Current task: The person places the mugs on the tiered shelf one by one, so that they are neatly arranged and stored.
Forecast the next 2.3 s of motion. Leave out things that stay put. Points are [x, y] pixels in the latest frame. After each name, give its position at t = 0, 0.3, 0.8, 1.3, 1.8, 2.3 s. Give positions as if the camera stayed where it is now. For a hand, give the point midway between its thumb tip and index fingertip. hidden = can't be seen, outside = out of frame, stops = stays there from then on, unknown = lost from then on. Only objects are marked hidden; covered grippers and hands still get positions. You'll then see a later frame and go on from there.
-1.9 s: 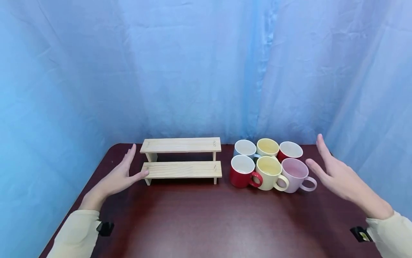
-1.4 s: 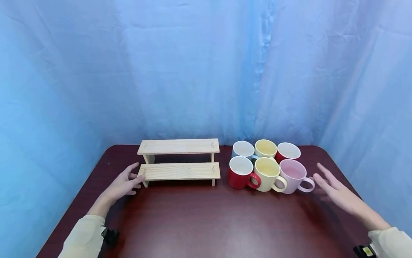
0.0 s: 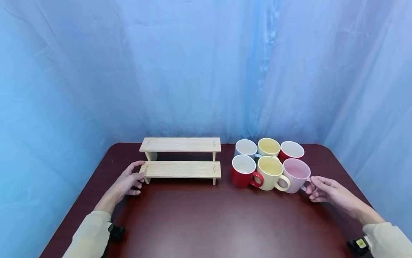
pink mug: [295, 176] [296, 176] [296, 176] [295, 177] [302, 166] [291, 144]
right hand: [311, 183] [310, 183] [310, 183] [311, 183] [321, 173] [313, 156]

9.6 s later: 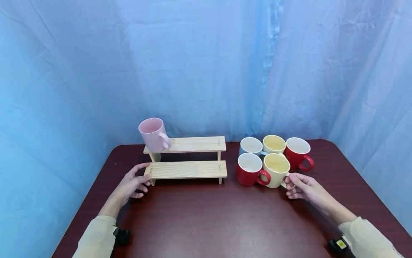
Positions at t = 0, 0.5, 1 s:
pale yellow mug: [276, 171] [279, 167] [286, 148]
right hand: [288, 179] [293, 177] [304, 162]

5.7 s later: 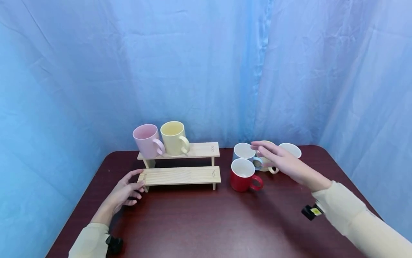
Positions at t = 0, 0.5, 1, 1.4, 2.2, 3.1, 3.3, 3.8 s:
right hand: [257, 146] [273, 166] [262, 176] [260, 179] [256, 181] [257, 183] [256, 183] [258, 178]

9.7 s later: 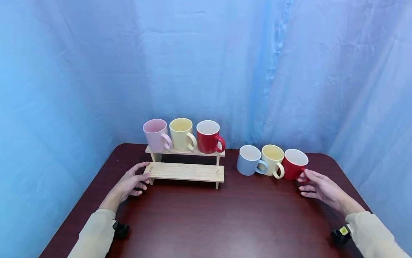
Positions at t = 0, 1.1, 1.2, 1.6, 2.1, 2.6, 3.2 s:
red mug with white interior: [294, 164] [293, 164] [294, 164] [299, 161] [302, 143] [264, 144] [219, 146]
right hand: [304, 174] [303, 172] [303, 173] [310, 172] [318, 161] [281, 159] [239, 160]

